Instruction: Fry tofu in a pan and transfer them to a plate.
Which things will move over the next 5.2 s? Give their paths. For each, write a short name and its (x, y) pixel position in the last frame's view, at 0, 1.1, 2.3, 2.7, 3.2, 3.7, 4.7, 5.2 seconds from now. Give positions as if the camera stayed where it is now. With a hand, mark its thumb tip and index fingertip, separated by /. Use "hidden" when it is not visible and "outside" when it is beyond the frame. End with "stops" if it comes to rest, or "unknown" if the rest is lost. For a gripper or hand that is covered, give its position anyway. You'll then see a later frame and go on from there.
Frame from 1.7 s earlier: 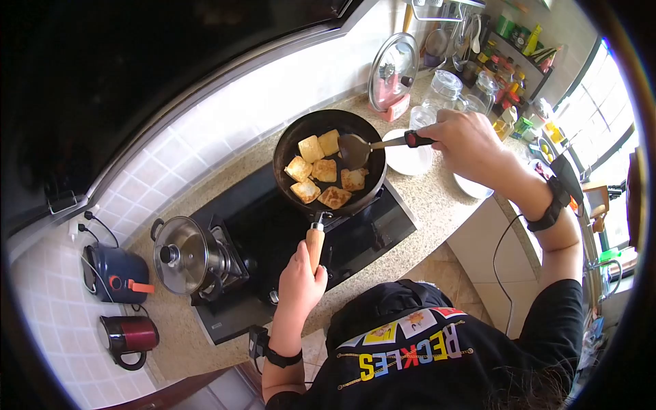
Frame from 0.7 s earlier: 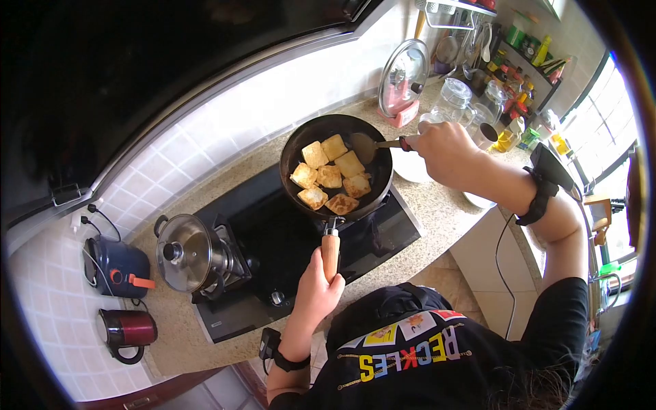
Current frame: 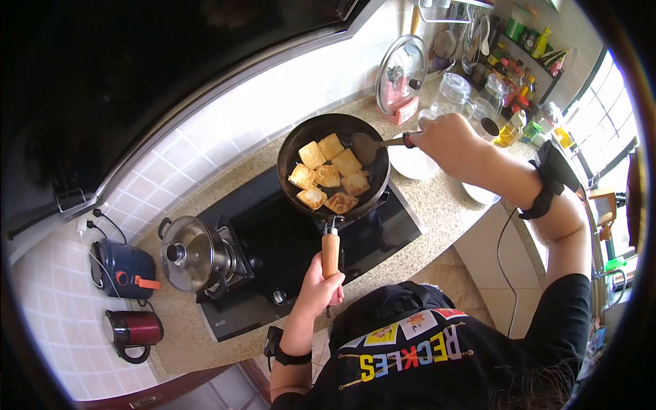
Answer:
spatula with black and red handle: (395, 142) (397, 161) (384, 174) (383, 177) (392, 172) (386, 179) (360, 181) (383, 175)
fried tofu square: (312, 155) (312, 155) (312, 155) (312, 155) (312, 155) (312, 155) (296, 163) (299, 162)
fried tofu square: (331, 147) (331, 147) (331, 147) (331, 147) (331, 147) (331, 147) (311, 148) (312, 148)
fried tofu square: (346, 162) (347, 162) (348, 161) (347, 162) (352, 152) (352, 153) (331, 142) (336, 145)
right hand: (442, 148)/(423, 144) (431, 163)/(420, 163) (428, 159)/(426, 164) (429, 165)/(429, 171) (434, 164)/(432, 169) (425, 169)/(426, 175) (397, 217)/(391, 187) (416, 189)/(410, 177)

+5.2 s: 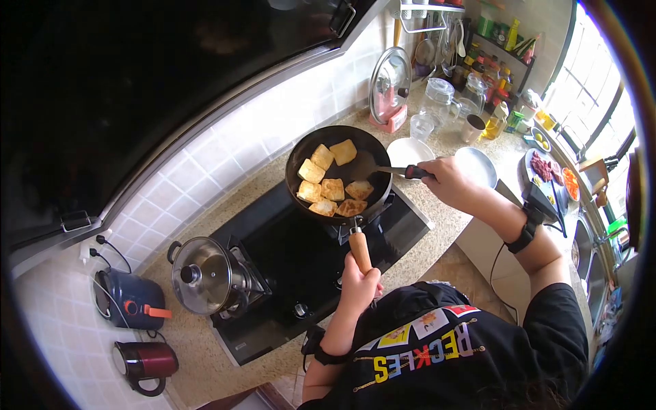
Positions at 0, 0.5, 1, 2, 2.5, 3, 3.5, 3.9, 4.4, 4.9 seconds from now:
black frying pan with wooden handle: (339, 174) (343, 173) (340, 192) (340, 187) (341, 176) stops
spatula with black and red handle: (395, 170) (409, 144) (428, 127) (405, 137) (394, 137) (400, 143) (414, 151) (417, 150) (397, 132) (384, 131)
fried tofu square: (312, 171) (323, 168) (320, 196) (319, 175) (321, 166) stops
fried tofu square: (322, 157) (334, 154) (333, 183) (335, 166) (337, 159) stops
fried tofu square: (343, 152) (355, 152) (352, 184) (355, 175) (356, 168) stops
fried tofu square: (332, 189) (341, 187) (341, 211) (339, 192) (339, 183) stops
fried tofu square: (310, 192) (319, 189) (315, 219) (315, 197) (316, 187) stops
fried tofu square: (323, 207) (331, 206) (332, 229) (332, 214) (332, 204) stops
left hand: (376, 268)/(362, 251) (381, 257)/(372, 253) (394, 281)/(384, 273) (389, 276)/(381, 271) (379, 270)/(371, 261) (366, 267)/(367, 258) (342, 273)/(332, 273) (349, 274)/(339, 278) (322, 259)/(348, 257) (378, 269)/(366, 257)
right hand: (426, 177)/(418, 168) (454, 172)/(451, 151) (477, 155)/(469, 140) (455, 147)/(447, 129) (441, 144)/(432, 129) (445, 151)/(438, 136) (461, 159)/(455, 144) (463, 157)/(456, 142) (440, 143)/(427, 128) (416, 122)/(413, 114)

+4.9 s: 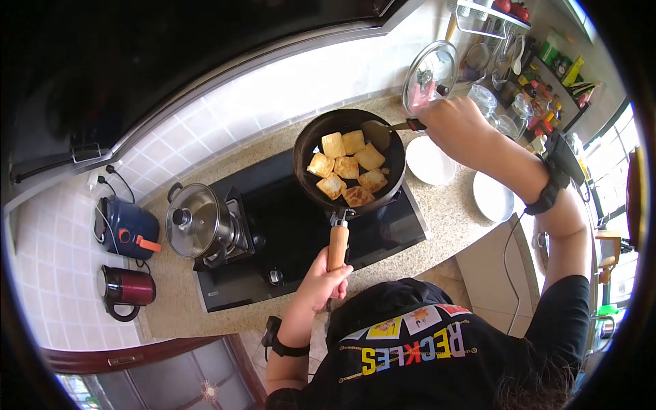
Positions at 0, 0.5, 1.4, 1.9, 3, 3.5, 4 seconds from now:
spatula with black and red handle: (398, 126) (392, 134) (394, 178) (397, 181) (406, 154) (401, 136) (394, 146)
fried tofu square: (354, 141) (350, 142) (342, 138) stops
fried tofu square: (369, 157) (364, 160) (355, 155) (363, 146) (369, 162) stops
right hand: (436, 127)/(435, 117) (433, 121)/(432, 113) (424, 204)/(432, 201) (446, 195)/(439, 201) (456, 195)/(443, 169) (445, 163)/(443, 155) (439, 175)/(428, 148)

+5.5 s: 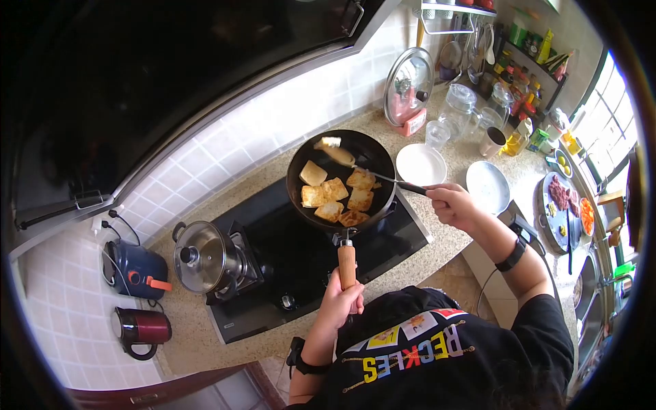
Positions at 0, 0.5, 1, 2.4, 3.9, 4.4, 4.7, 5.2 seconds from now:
spatula with black and red handle: (381, 176) (396, 172) (382, 159) (359, 193) (378, 183) (401, 180) (399, 177) (377, 180)
fried tofu square: (313, 173) (313, 173) (313, 173) (299, 186) (330, 178) (358, 185) (355, 185) (335, 182)
fried tofu square: (331, 143) (340, 170) (340, 170) (341, 167) stops
fried tofu square: (334, 190) (334, 190) (334, 190) (337, 193) (339, 193) (337, 190) (337, 190) (314, 184)
fried tofu square: (314, 196) (314, 196) (314, 196) (311, 211) stops
left hand: (362, 283)/(355, 265) (360, 284)/(355, 265) (353, 284)/(350, 265) (360, 290)/(352, 273) (341, 288)/(339, 270) stops
right hand: (428, 192)/(424, 192) (437, 199)/(432, 187) (422, 176)/(415, 160) (402, 210)/(392, 197) (424, 185)/(415, 182) (445, 174)/(438, 172) (442, 170)/(436, 169) (416, 179)/(408, 176)

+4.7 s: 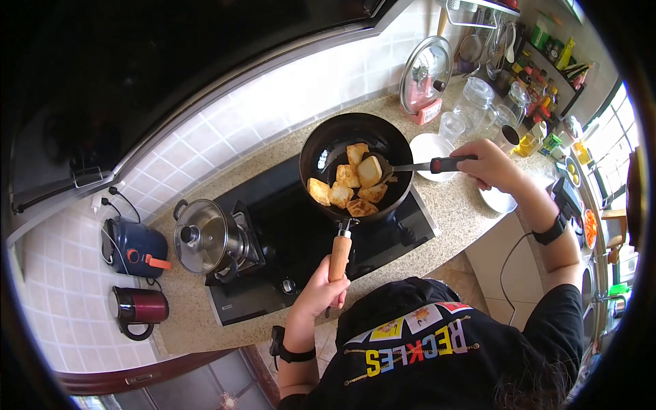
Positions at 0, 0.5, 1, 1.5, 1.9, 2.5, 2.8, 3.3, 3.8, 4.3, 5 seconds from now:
spatula with black and red handle: (415, 167) (392, 168) (396, 158) (397, 147) (395, 161) (385, 170) (376, 170) (389, 183) (391, 160) (388, 178) (409, 160)
fried tofu square: (369, 171) (346, 166) (351, 157) (353, 161) (355, 168) stops
fried tofu square: (357, 154) (359, 151) (363, 148) (367, 145) stops
fried tofu square: (347, 175) (325, 167) (330, 170) (330, 170) (330, 170) (329, 174) (332, 158) (343, 148) stops
fried tofu square: (319, 192) (319, 192) (319, 192) (319, 192) (319, 192) (319, 192) (319, 192) (323, 181) (326, 171) (329, 161) (329, 166)
fried tofu square: (340, 195) (340, 195) (340, 195) (340, 195) (340, 195) (340, 195) (340, 195) (340, 195) (344, 189) (326, 193) (325, 193)
right hand: (461, 165)/(454, 163) (432, 171)/(423, 167) (436, 170)/(430, 163) (441, 171)/(434, 160) (440, 195)/(431, 176) (440, 194)/(428, 177) (429, 192)/(416, 177) (452, 196)/(441, 180) (443, 180)/(435, 164) (440, 200)/(430, 184) (471, 189)/(448, 172)

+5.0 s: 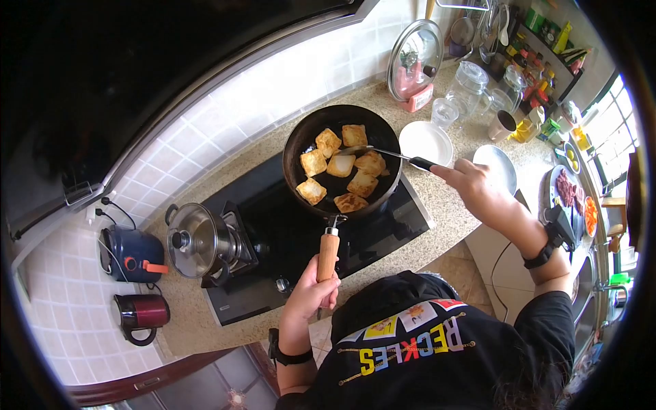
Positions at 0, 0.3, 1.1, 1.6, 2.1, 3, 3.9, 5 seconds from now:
spatula with black and red handle: (396, 155) (408, 154) (399, 148) (395, 167) (392, 174) (388, 169) (394, 185) (386, 188)
fried tofu square: (340, 165) (342, 166) (345, 168) (340, 170) (338, 167) (341, 170) hidden (358, 167)
fried tofu square: (370, 163) (378, 173) stops
right hand: (464, 184)/(438, 167) (482, 180)/(457, 165) (455, 167)/(445, 153) (445, 178)/(429, 162) (447, 181)/(426, 171) (441, 176)/(421, 167) (435, 217)/(428, 199) (432, 222)/(426, 203)

